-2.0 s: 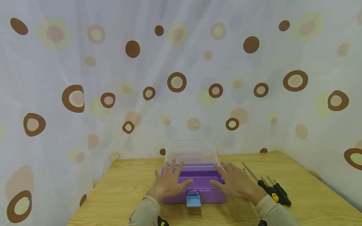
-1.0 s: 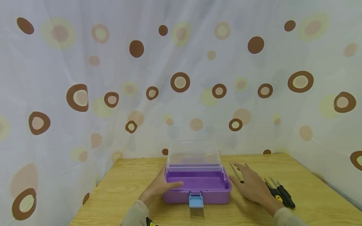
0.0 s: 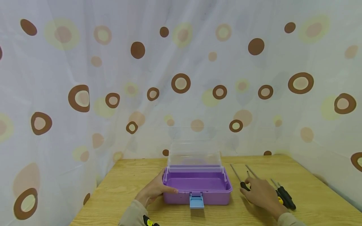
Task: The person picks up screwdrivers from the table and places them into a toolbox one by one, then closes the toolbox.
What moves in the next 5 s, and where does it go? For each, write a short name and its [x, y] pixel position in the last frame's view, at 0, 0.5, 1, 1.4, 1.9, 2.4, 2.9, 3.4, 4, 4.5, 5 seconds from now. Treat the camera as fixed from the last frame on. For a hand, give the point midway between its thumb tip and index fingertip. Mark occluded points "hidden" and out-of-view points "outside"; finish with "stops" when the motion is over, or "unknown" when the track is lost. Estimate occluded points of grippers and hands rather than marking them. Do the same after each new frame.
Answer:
long thin screwdriver with black and yellow handle: [242, 182] [241, 182] [242, 181] [244, 176] [246, 171] [248, 166] [251, 159] [245, 157] [229, 163] [211, 174] [206, 174]
right hand: [243, 184] [245, 189] [247, 185] [248, 178] [255, 170] [261, 163] [266, 159] [260, 156] [245, 160] [228, 167] [222, 166]

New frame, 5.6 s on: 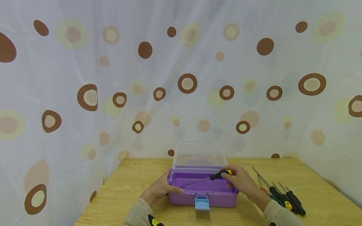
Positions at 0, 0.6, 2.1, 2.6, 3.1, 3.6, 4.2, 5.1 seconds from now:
long thin screwdriver with black and yellow handle: [209, 178] [208, 191] stops
right hand: [223, 169] [224, 168] [236, 171] [245, 172] [253, 177] [256, 182] [260, 188] [262, 200]

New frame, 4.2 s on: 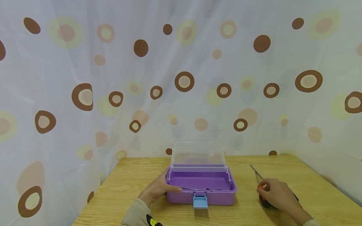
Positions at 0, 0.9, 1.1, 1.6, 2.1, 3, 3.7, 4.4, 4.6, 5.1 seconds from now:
screwdriver with orange and black handle: [260, 187] [261, 188] [262, 188] [259, 185] [262, 179] [265, 170] [256, 163] [236, 165] [231, 165] [217, 167]
right hand: [258, 185] [260, 197] [264, 197] [261, 188] [268, 178] [275, 167] [272, 163] [252, 161] [248, 160] [233, 161]

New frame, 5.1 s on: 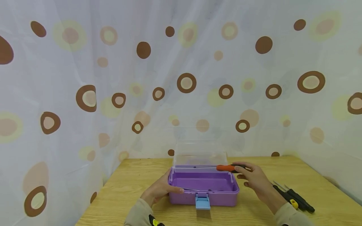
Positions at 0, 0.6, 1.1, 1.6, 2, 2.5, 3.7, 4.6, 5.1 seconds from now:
screwdriver with orange and black handle: [219, 168] [213, 168] [209, 171] [207, 173] [206, 179] [200, 180] stops
right hand: [235, 162] [229, 162] [223, 163] [222, 165] [220, 166] [223, 160] [232, 157] [245, 163] [254, 167]

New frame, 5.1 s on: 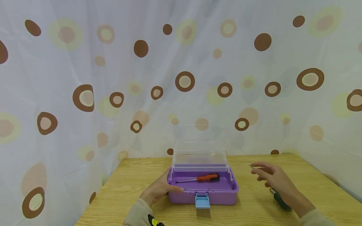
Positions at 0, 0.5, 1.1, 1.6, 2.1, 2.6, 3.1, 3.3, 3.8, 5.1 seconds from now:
stubby green screwdriver: [279, 198] [279, 198] [279, 198] [279, 198] [279, 198] [279, 197] [278, 186] [277, 183] [272, 179] [248, 172]
right hand: [253, 166] [264, 170] [270, 181] [277, 193] [280, 202] [279, 200] [279, 186] [279, 182] [274, 178] [251, 171]

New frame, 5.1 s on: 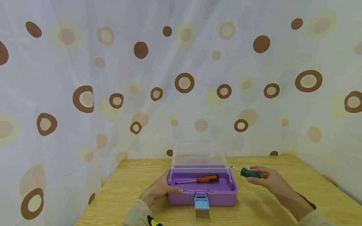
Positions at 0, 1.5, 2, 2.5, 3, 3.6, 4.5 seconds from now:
stubby green screwdriver: [247, 173] [218, 176] [211, 184] stops
right hand: [250, 172] [220, 175] [218, 178] [221, 171] [222, 168] [233, 171] [254, 170]

